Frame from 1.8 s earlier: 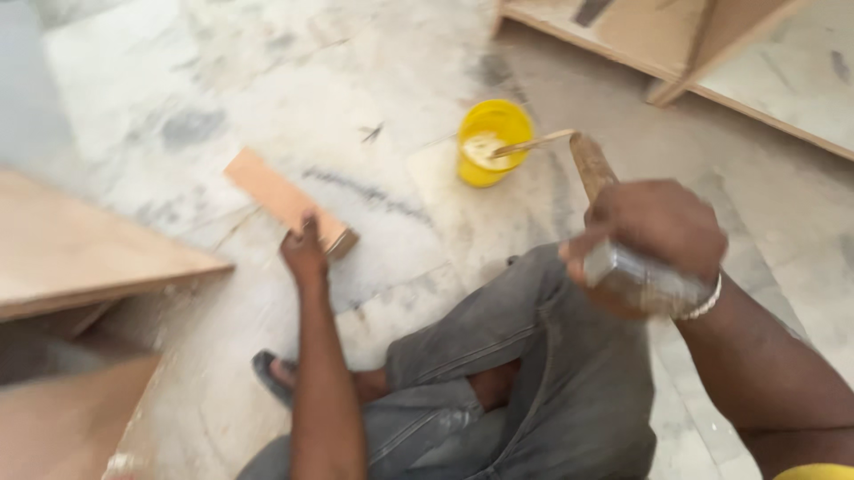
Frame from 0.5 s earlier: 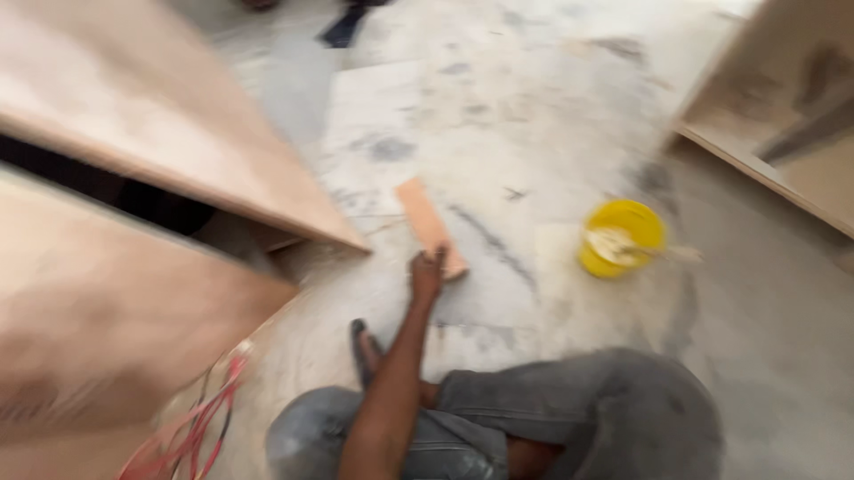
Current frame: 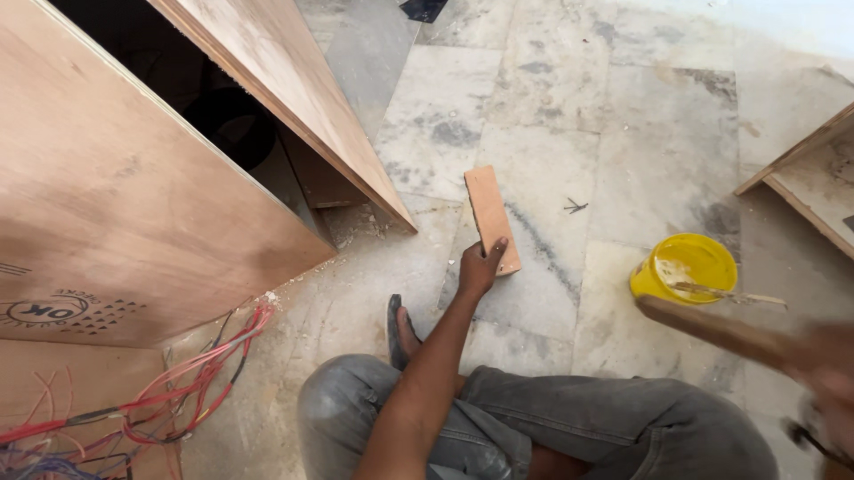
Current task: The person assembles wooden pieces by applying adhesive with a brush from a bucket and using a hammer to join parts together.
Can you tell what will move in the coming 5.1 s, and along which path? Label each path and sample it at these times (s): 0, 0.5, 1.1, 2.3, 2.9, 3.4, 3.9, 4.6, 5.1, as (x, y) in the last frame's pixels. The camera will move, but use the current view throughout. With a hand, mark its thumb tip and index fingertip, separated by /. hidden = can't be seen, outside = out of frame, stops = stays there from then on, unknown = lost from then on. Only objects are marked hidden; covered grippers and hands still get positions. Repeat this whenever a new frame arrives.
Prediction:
L-shaped plywood piece: (491, 220) (484, 219) (487, 223) (539, 231) (480, 232) (462, 243) (477, 223) (506, 225) (529, 242)
hammer with wooden handle: (754, 343) (570, 254) (569, 250) (585, 269) (587, 269) (578, 285) (577, 280) (585, 295) (612, 279)
left hand: (505, 239)/(501, 252) (497, 235)/(496, 243) (499, 240)/(497, 247) (533, 237)/(525, 195) (459, 211)/(475, 194) (442, 245)/(457, 207) (487, 236)/(473, 181) (516, 228)/(496, 182) (509, 216)/(522, 204)
right hand: (754, 333)/(760, 342) (582, 211)/(579, 228) (548, 235)/(551, 240) (627, 203)/(632, 183) (559, 256)/(590, 198) (556, 287)/(594, 214) (591, 254)/(599, 206) (621, 224)/(594, 214) (599, 260)/(625, 206)

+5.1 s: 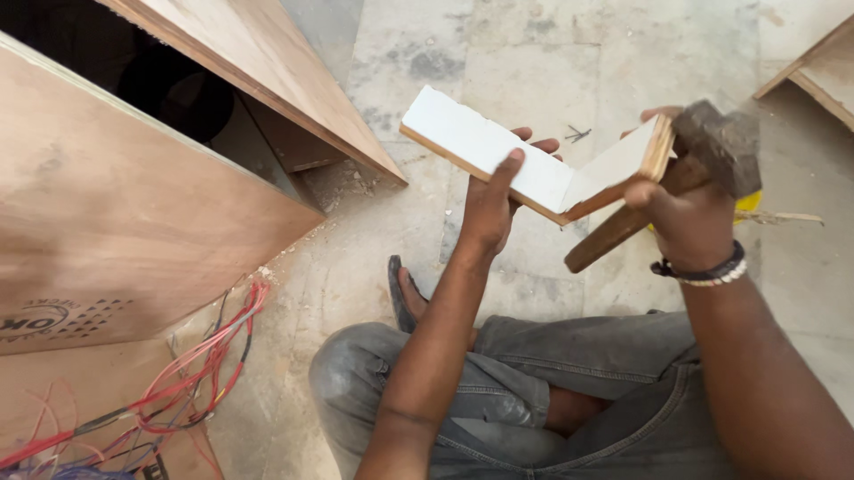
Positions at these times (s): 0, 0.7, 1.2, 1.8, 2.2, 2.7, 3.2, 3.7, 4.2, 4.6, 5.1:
L-shaped plywood piece: (540, 180) (485, 218) (486, 215) (483, 211) (486, 204) (479, 165) (495, 164) (523, 156) (527, 161) (544, 146) (454, 153)
hammer with wooden handle: (643, 213) (632, 220) (627, 224) (623, 225) (617, 221) (621, 221) (613, 230) (589, 243) (573, 237) (562, 239) (550, 261)
left hand: (515, 152)/(526, 137) (436, 182)/(501, 188) (434, 175)/(499, 181) (428, 169)/(495, 172) (436, 164)/(503, 161) (444, 149)/(473, 137) (463, 146)/(486, 143) (491, 155)/(539, 151) (483, 161)/(541, 168) (492, 155)/(527, 146) (460, 152)/(465, 142)
right hand: (630, 193)/(654, 125) (603, 212)/(606, 170) (586, 220)/(585, 180) (577, 221)/(574, 181) (572, 221)/(567, 184) (587, 179)/(588, 154) (600, 161)/(604, 141) (571, 182)/(571, 159) (552, 180)/(550, 170) (590, 157)/(586, 152) (566, 203)/(562, 206)

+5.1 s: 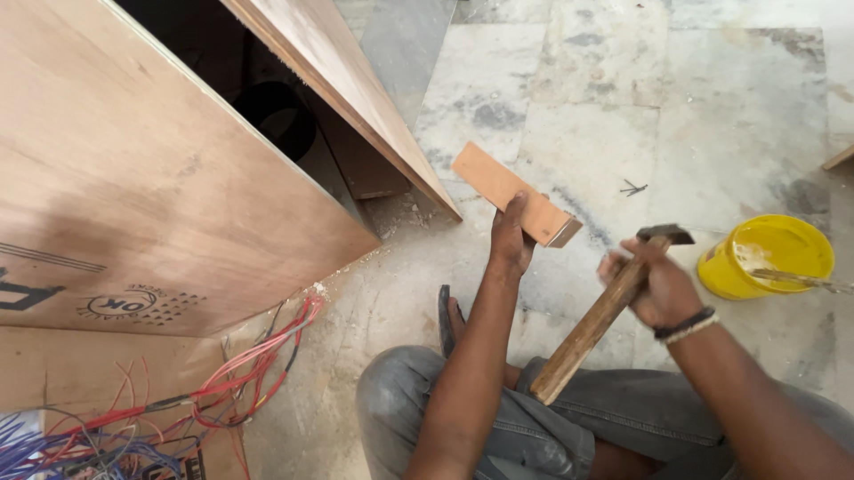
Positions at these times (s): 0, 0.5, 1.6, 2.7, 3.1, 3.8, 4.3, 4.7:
L-shaped plywood piece: (515, 196) (518, 177) (492, 205) (506, 221) (506, 222) (501, 224) (500, 225) (507, 229)
hammer with wooden handle: (604, 311) (650, 333) (609, 296) (609, 325) (607, 322) (624, 317) (607, 324) (650, 262)
left hand: (522, 195)/(525, 186) (527, 179)/(539, 176) (464, 199)/(505, 189) (495, 216)/(522, 209) (498, 214)/(521, 211) (561, 259)/(542, 248) (556, 260)/(545, 254) (560, 262)/(548, 254)
right hand: (625, 253)/(620, 256) (629, 331)/(623, 317) (602, 317)/(592, 312) (604, 357)/(596, 334) (599, 352)/(594, 334) (614, 345)/(605, 326) (600, 353)/(594, 335) (610, 320)/(608, 305)

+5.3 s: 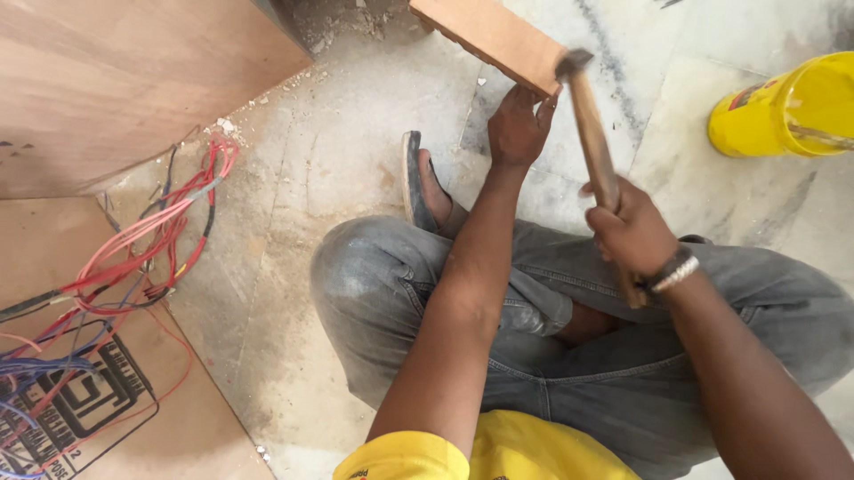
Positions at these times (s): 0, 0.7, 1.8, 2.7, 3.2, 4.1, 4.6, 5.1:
L-shaped plywood piece: (494, 37) (493, 36) (492, 42) (490, 42) (491, 40) (490, 39) (490, 37) (564, 57)
hammer with wooden handle: (603, 173) (680, 123) (778, 144) (685, 125) (690, 130) (654, 134) (673, 113) (654, 94)
left hand: (554, 95)/(542, 85) (556, 93)/(544, 81) (555, 93)/(537, 84) (557, 95)/(539, 84) (557, 95)/(538, 87) (556, 91)/(536, 89) (556, 90)/(534, 88) (577, 101)/(566, 91)
right hand: (595, 204)/(589, 185) (647, 198)/(641, 170) (660, 208)/(658, 185) (648, 203)/(645, 184) (646, 201)/(642, 176) (604, 178)/(610, 164) (643, 74)/(642, 86) (625, 114)/(641, 121)

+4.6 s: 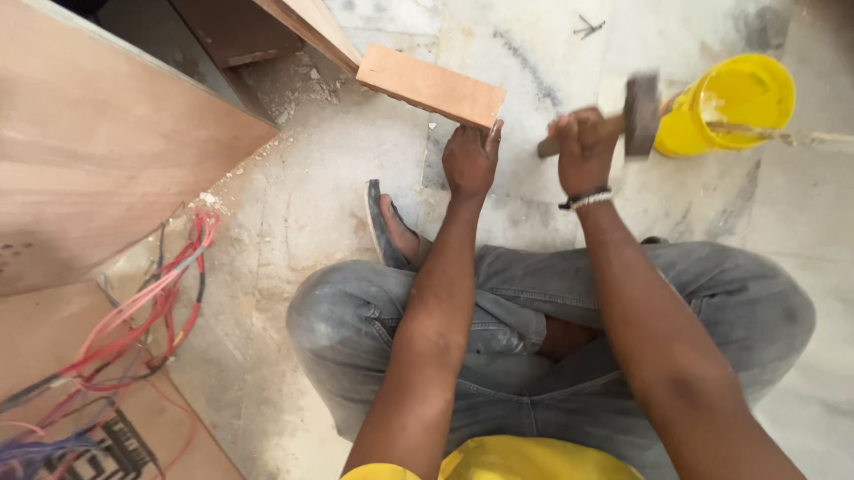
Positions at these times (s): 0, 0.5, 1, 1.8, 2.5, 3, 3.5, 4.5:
L-shaped plywood piece: (434, 87) (500, 95) (516, 88) (464, 95) (465, 110) (494, 121) (531, 140) (594, 132)
hammer with wooden handle: (598, 132) (586, 113) (577, 121) (590, 154) stops
left hand: (501, 124)/(483, 124) (518, 131)/(509, 123) (525, 136)/(519, 119) (485, 100)/(477, 109) (472, 89)/(476, 86) (493, 90)/(499, 81) (537, 121)/(528, 92) (598, 141)/(566, 108)
right hand: (566, 102)/(568, 112) (569, 135)/(585, 139) (554, 107)/(537, 101) (478, 177)/(485, 154) (495, 156)/(534, 112) (620, 104)/(591, 119) (692, 108)/(658, 122) (822, 112)/(746, 69)

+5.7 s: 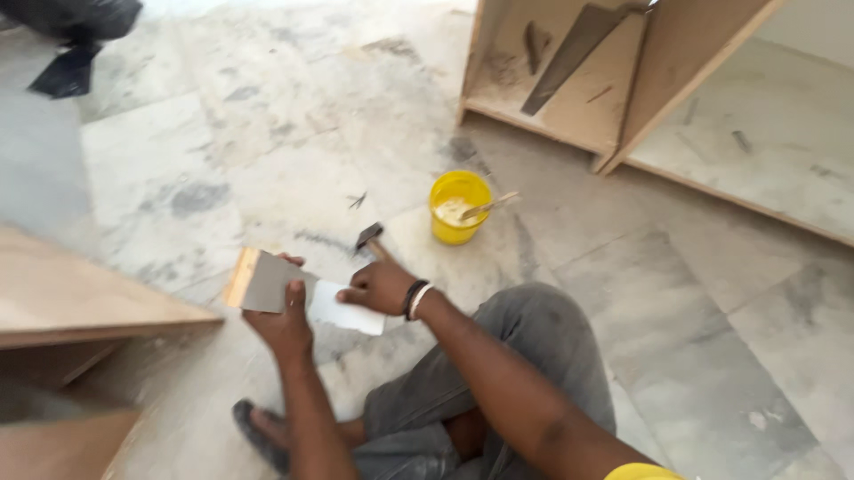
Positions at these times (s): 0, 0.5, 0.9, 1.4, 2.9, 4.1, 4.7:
L-shaped plywood piece: (307, 293) (298, 313) (312, 329) (300, 341) (334, 309) (320, 286) (325, 286)
flat metal blade: (534, 47) (548, 69) (557, 82) (565, 94) (393, 312) (371, 284) (354, 288)
left hand: (296, 272)/(279, 259) (251, 301)/(280, 292) (273, 310)/(298, 310) (258, 328)/(293, 321) (288, 282)/(305, 280) (357, 325)/(330, 317) (354, 333)/(324, 322)
right hand: (340, 297)/(362, 302) (550, 99)/(549, 106) (543, 96)/(546, 102) (594, 79)/(598, 90) (320, 309)/(324, 294) (375, 281)/(374, 285) (360, 291)/(362, 281)

